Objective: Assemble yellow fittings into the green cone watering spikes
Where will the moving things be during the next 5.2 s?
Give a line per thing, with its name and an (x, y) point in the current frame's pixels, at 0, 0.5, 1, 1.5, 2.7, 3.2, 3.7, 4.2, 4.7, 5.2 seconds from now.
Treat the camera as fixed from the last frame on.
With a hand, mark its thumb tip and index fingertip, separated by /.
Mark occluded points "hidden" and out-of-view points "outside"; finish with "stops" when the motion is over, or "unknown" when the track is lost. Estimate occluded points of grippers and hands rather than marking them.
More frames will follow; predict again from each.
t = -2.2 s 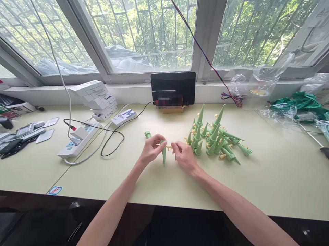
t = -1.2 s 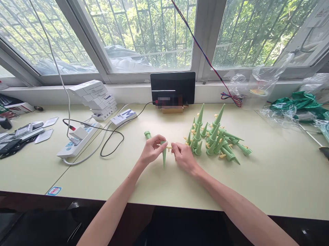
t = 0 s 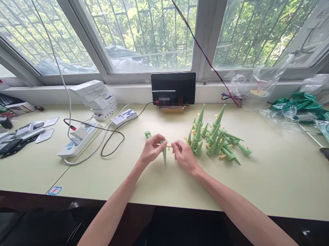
left hand: (169, 142)/(165, 144) (169, 143)/(165, 144) (170, 144)/(166, 145) (169, 143)/(166, 144) (172, 147)/(168, 142) (172, 148)/(168, 143) stops
right hand: (172, 143)/(172, 151) (171, 145)/(172, 150) (172, 143)/(175, 155) (171, 145)/(172, 149) (172, 144)/(172, 147) (173, 145)/(172, 148) (174, 144)/(174, 151) (175, 143)/(180, 153) stops

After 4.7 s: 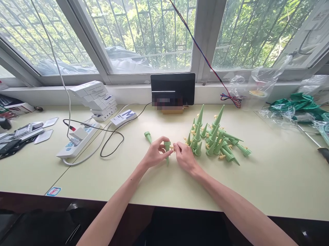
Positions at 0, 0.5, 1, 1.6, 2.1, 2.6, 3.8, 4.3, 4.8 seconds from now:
green cone watering spike: (167, 151) (167, 151) (166, 150) (166, 150) (167, 150) (166, 150) (166, 150) (164, 147) (166, 144)
yellow valve fitting: (172, 148) (172, 147) (171, 147) (171, 146) (172, 148) (172, 148) (171, 146) (168, 142) (168, 139)
left hand: (173, 150)/(170, 144) (173, 150)/(169, 144) (172, 149)/(168, 142) (172, 150)/(168, 143) (173, 151)/(169, 144) (173, 152)/(169, 144) (172, 148)/(167, 142) (168, 141)/(163, 139) (165, 139)/(162, 141)
right hand: (174, 143)/(179, 153) (174, 144)/(177, 153) (173, 145)/(171, 148) (173, 146)/(172, 151) (174, 145)/(178, 154) (174, 145)/(179, 154) (174, 143)/(176, 153) (164, 155)/(167, 147) (170, 149)/(168, 147)

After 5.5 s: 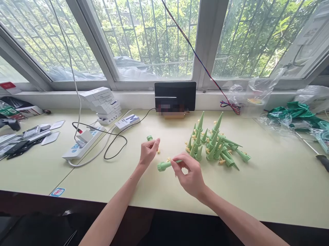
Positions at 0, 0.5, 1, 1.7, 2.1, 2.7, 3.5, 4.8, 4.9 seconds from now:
green cone watering spike: (167, 165) (262, 115) (214, 121) (214, 125) hidden hidden hidden hidden hidden
yellow valve fitting: (169, 160) (257, 111) hidden hidden hidden hidden hidden hidden hidden
left hand: (159, 140)/(155, 153) (160, 139)/(154, 152) (161, 140)/(154, 153) (163, 141)/(155, 153) (163, 141)/(156, 153) (162, 140)/(156, 153) (154, 141)/(149, 135) (151, 140)/(150, 137) (151, 140)/(149, 137)
right hand: (174, 163)/(172, 164) (275, 109)/(274, 110) (210, 119)/(210, 122) (208, 125)/(209, 128) (209, 128)/(209, 129) (230, 136)/(235, 144) (158, 153)/(158, 146) (155, 153)/(156, 151) (155, 153)/(156, 152)

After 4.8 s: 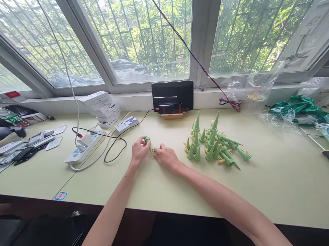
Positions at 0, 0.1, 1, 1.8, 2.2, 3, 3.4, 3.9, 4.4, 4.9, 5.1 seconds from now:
green cone watering spike: (149, 143) (149, 144) (150, 144) (154, 144) (159, 147) (160, 148) (160, 149) (160, 149) stops
yellow valve fitting: (153, 150) (153, 150) (155, 151) (159, 150) (163, 147) stops
left hand: (150, 142)/(149, 139) (150, 141)/(149, 139) (152, 140)/(151, 138) (156, 142)/(157, 138) (160, 144)/(163, 139) (160, 143)/(163, 141) (161, 144)/(163, 143) (161, 144)/(163, 143) (162, 144)/(164, 143) (164, 146)/(166, 143) (164, 146)/(166, 144)
right hand: (154, 155)/(155, 153) (155, 155)/(155, 153) (155, 153)/(156, 151) (165, 151)/(163, 152) (169, 149)/(167, 150) (170, 148)/(169, 149) (169, 149)/(167, 149) (168, 149)/(166, 148) (169, 149)/(166, 147) (169, 147)/(167, 148) (169, 147)/(168, 149)

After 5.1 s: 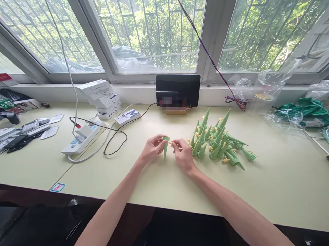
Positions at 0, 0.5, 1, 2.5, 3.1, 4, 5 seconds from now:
right hand: (173, 143)/(171, 144) (173, 142)/(172, 148) (173, 142)/(171, 144) (172, 143)/(170, 146) (174, 142)/(175, 152) (174, 142)/(173, 145) (174, 143)/(175, 152)

